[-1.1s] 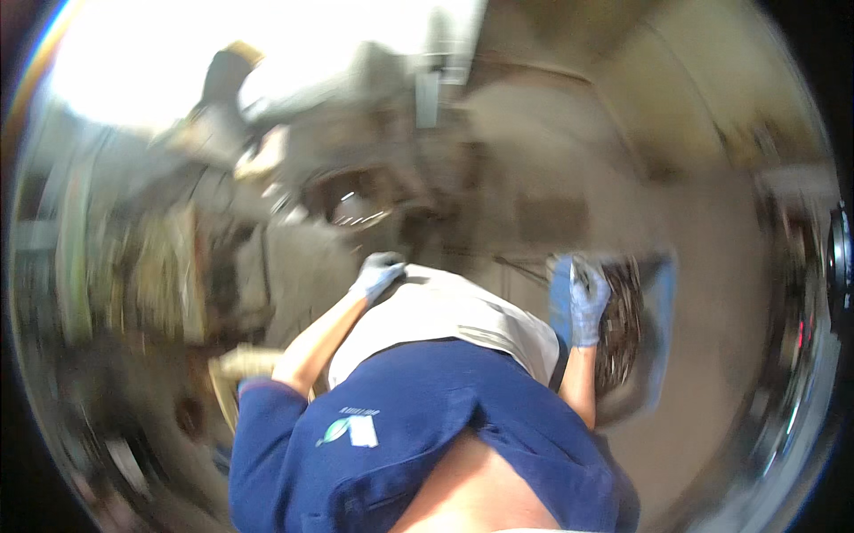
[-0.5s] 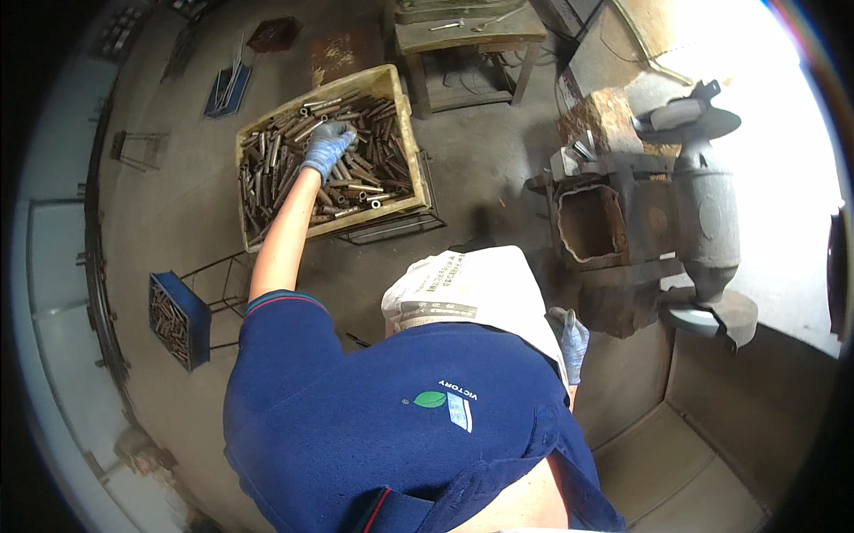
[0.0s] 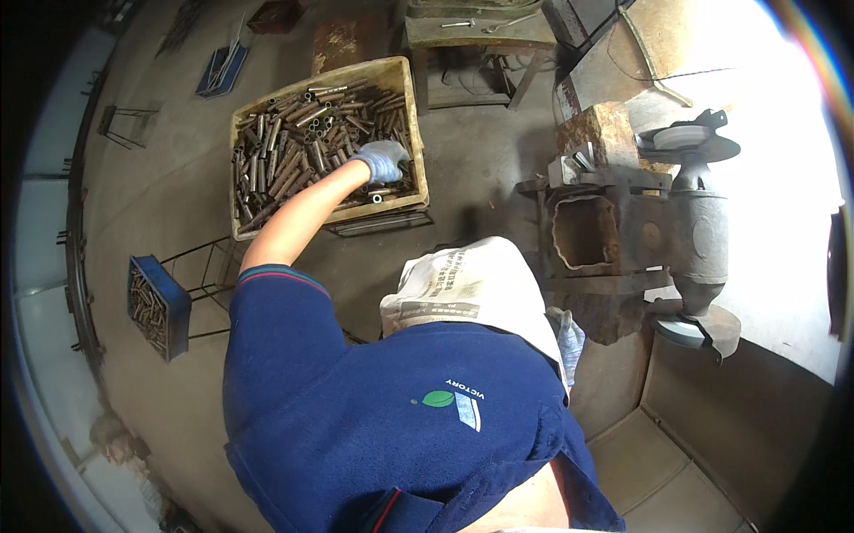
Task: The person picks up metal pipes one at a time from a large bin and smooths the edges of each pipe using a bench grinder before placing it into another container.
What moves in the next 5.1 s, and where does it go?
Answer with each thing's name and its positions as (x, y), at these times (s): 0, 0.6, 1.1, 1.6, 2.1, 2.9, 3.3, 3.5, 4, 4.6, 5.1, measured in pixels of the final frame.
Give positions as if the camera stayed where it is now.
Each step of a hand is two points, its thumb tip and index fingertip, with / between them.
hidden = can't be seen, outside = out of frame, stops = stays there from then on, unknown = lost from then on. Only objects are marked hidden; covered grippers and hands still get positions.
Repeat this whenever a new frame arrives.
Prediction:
short rusty metal pipe: hidden (393, 141) (596, 251) (626, 303) (624, 316) (647, 327) (642, 334) (645, 333) (645, 332) (641, 321) (642, 308)
left hand: (397, 169)/(402, 162) (380, 146)/(388, 132) (588, 252)/(608, 243) (629, 291)/(631, 294) (629, 310)/(631, 315) (642, 306)/(643, 307) (640, 315)/(640, 315) (645, 314)/(644, 316) (645, 315)/(645, 318) (643, 308)/(642, 310) (643, 294)/(642, 296)
right hand: (568, 311)/(552, 311) (568, 325)/(555, 323) (587, 289)/(596, 275) (596, 310)/(612, 299) (618, 327)/(626, 323) (640, 357)/(644, 346) (628, 351)/(638, 350) (631, 351)/(641, 349) (636, 351)/(639, 350) (634, 344)/(633, 338) (634, 331)/(635, 325)

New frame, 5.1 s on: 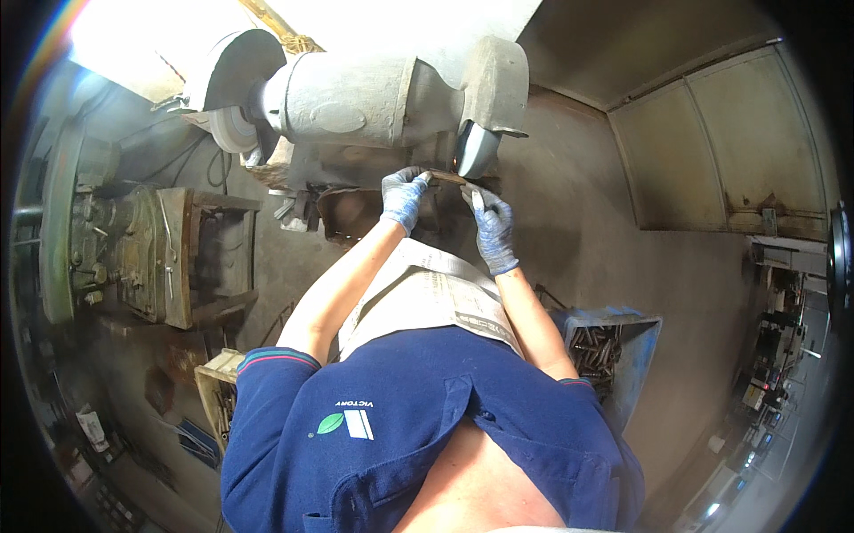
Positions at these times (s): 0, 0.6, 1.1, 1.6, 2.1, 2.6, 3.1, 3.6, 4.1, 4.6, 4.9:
short rusty metal pipe: (447, 177) (448, 203) (455, 212) (464, 204) (470, 191) (475, 188) (448, 179) (455, 180) (448, 201) (529, 284) hidden
left hand: (429, 174)/(433, 175) (418, 203)/(423, 196) (422, 194)/(429, 203) (436, 199)/(440, 197) (442, 189)/(446, 186) (454, 181)/(458, 180) (429, 176)/(433, 177) (435, 173)/(438, 176) (418, 201)/(423, 196) (445, 250)/(451, 245) (382, 267)/(386, 266)
right hand: (473, 196)/(468, 187) (465, 243)/(469, 218) (467, 259)/(476, 228) (481, 243)/(482, 220) (490, 222)/(489, 205) (499, 208)/(496, 199) (471, 198)/(469, 191) (477, 196)/(471, 190) (458, 241)/(467, 214) (513, 324)/(539, 306) (597, 351)/(612, 350)

